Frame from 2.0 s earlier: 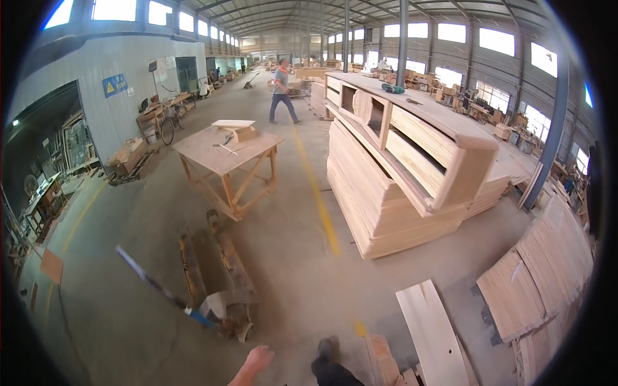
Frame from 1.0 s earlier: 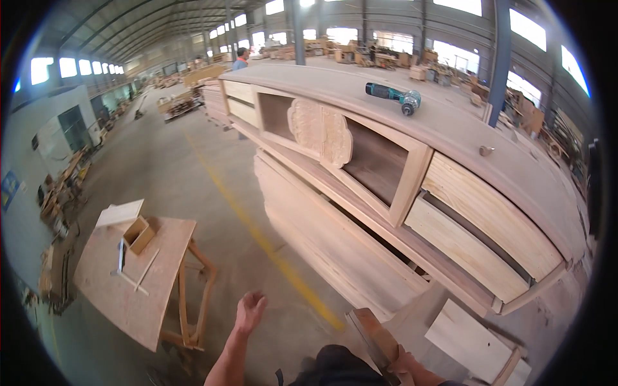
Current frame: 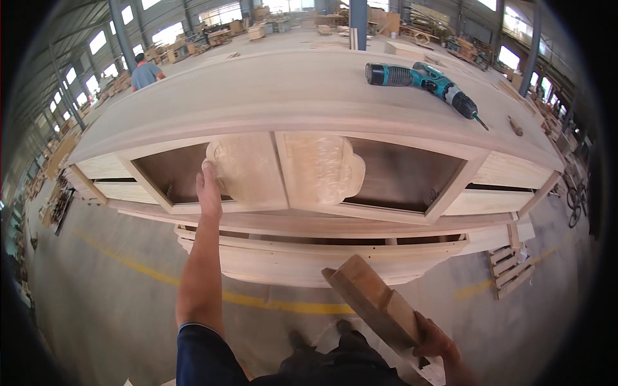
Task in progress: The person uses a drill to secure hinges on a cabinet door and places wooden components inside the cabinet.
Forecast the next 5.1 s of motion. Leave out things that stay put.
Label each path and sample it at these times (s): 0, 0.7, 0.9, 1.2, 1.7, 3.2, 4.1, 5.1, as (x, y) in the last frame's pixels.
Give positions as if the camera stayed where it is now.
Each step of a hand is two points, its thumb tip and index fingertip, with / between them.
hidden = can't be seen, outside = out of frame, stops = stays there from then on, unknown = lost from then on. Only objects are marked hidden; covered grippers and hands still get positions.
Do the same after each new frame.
bundle of wooden boards: (382, 311) (257, 260) (253, 242) (227, 210) (229, 202) (251, 186) (266, 193) (272, 192)
carved wooden cabinet door: (208, 174) (150, 242) (141, 246) (133, 245) (126, 242) stops
carved wooden cabinet door: (372, 176) (372, 176) (372, 176) (372, 176) (372, 176) (411, 242) (412, 252) (416, 242)
left hand: (205, 165)/(213, 164) (136, 248)/(156, 261) (130, 250)/(148, 263) (123, 259)/(137, 266) (239, 343)/(242, 343) (331, 307)/(324, 289) (326, 308)/(320, 289) (325, 303)/(320, 286)
right hand: (414, 352)/(417, 313) (293, 300)/(296, 243) (252, 241)/(266, 214) (216, 188)/(233, 181) (215, 178)/(229, 173) (278, 193)/(272, 154) (309, 205)/(288, 170) (305, 195)/(289, 164)

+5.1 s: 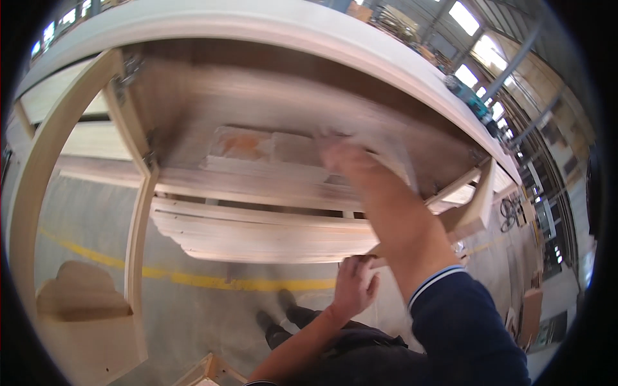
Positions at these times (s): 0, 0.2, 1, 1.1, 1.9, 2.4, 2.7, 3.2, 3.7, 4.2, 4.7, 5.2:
bundle of wooden boards: (301, 157) (315, 161) stops
carved wooden cabinet door: (87, 222) (87, 222) (87, 222) (87, 222) (172, 220) (234, 146) (240, 143) (248, 139) (266, 130) (274, 130) stops
carved wooden cabinet door: (454, 214) (444, 191) (418, 162) (418, 162) (409, 157) stops
left hand: (376, 274)/(374, 258) (359, 264)/(360, 250) (164, 341)/(170, 339) (143, 371)/(151, 357) (287, 295)/(282, 286) (321, 210)/(311, 198) (318, 197)/(309, 182) (330, 211)/(301, 197) (341, 211)/(314, 193) (342, 211)/(315, 194) (346, 212)/(317, 196) (334, 219)/(309, 200)
right hand: (336, 165)/(317, 130) (264, 158)/(255, 127) (353, 265)/(357, 245) (350, 253)/(355, 235) (398, 158)/(393, 148) (365, 151)/(362, 142) (361, 158)/(357, 150) (357, 158)/(353, 151) stops

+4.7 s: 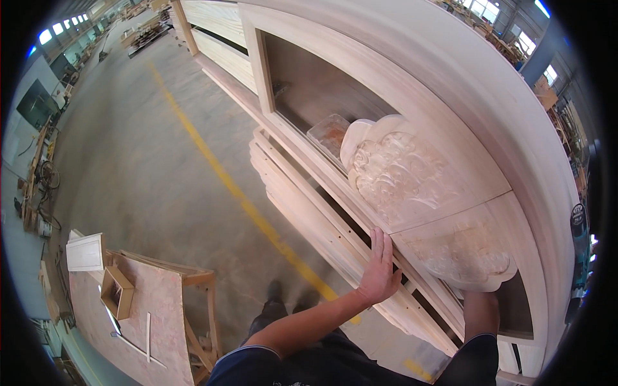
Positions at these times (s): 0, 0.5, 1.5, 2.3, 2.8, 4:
carved wooden cabinet door: (359, 140) (359, 140) (359, 140) (358, 130) (355, 127) (380, 139)
carved wooden cabinet door: (488, 270) (488, 270) (488, 270) (489, 281) (489, 283) (494, 301)
left hand: (398, 270)/(386, 234) (384, 267)/(376, 231) (366, 230)/(353, 196) (364, 151)/(362, 120) (367, 153)/(361, 124) (442, 243)/(484, 196)
right hand: (447, 231)/(450, 223) (448, 231)/(451, 222) (453, 300)/(479, 284) (458, 280)/(475, 268) (455, 280)/(480, 269) (493, 268)/(507, 254)

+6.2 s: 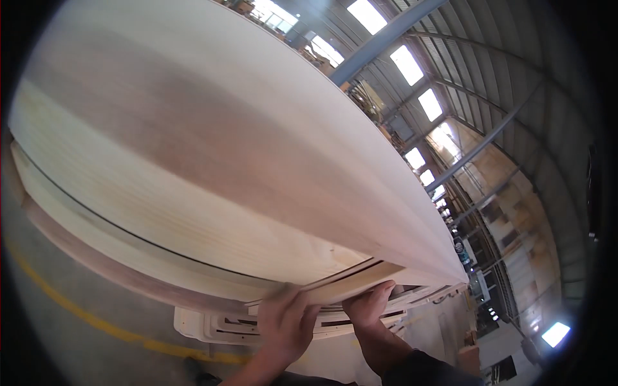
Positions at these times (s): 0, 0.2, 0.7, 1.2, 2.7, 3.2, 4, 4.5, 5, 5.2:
carved wooden cabinet door: (352, 288) (347, 300) (357, 290) (379, 295) stops
left hand: (314, 307)/(306, 298) (302, 316)/(297, 310) (289, 339)/(289, 338) (303, 346)/(303, 345) unknown
right hand: (344, 280)/(365, 269) (345, 293)/(364, 275) (348, 279)/(377, 269) (334, 325)/(335, 294) outside outside (360, 361)/(354, 358) (362, 347)/(357, 346) (393, 313)/(395, 309) (396, 309)/(402, 304)

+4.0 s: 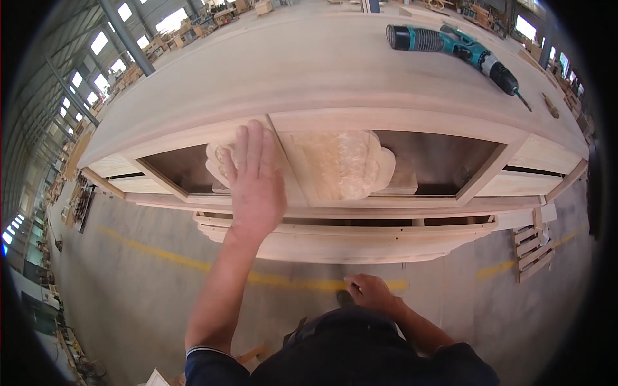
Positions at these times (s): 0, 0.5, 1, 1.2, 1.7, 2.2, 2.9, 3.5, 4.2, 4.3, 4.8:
carved wooden cabinet door: (391, 162) (391, 162) (391, 162) (391, 162) (391, 162) (446, 161) (430, 169) (417, 175) (397, 159) stops
right hand: (352, 287)/(349, 280) (351, 264)/(348, 262) (433, 216)/(441, 208) (442, 208)/(457, 199) (443, 207)/(454, 197) (440, 221)/(444, 204) (445, 218)/(443, 213) (434, 241)/(433, 242) (431, 239)/(434, 236) (429, 243)/(433, 242) (344, 258)/(356, 254)

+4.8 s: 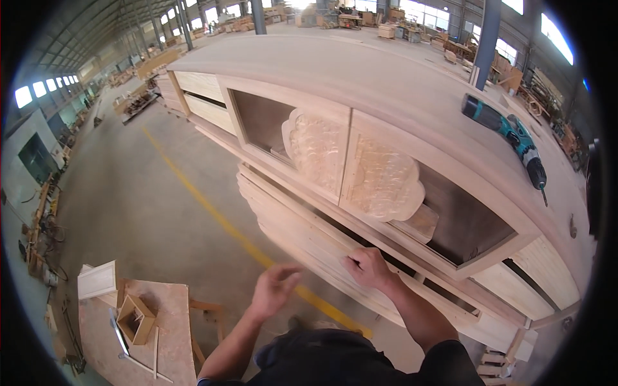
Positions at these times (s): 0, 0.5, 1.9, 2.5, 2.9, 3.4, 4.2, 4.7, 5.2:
carved wooden cabinet door: (285, 137) (285, 137) (220, 160) (179, 149) stops
teal cordless drill: (512, 133) (512, 133) (512, 133) (512, 133) (512, 133) (512, 133) (507, 133) (493, 129) (228, 204)
left hand: (298, 277)/(298, 269) (266, 223)/(267, 217) (208, 176)/(221, 172) (168, 242)/(162, 233) (149, 341)/(141, 344) (144, 285)/(137, 281) (279, 232)/(281, 222) (318, 185)/(293, 129) (233, 233)/(241, 228)
right hand: (344, 259)/(355, 263) (319, 230)/(328, 237) (214, 260)/(227, 250) (194, 227)/(192, 218) (206, 229)/(202, 214) (201, 254)/(205, 242) (519, 162)/(532, 161) (525, 175)/(539, 143) (259, 205)/(260, 170)

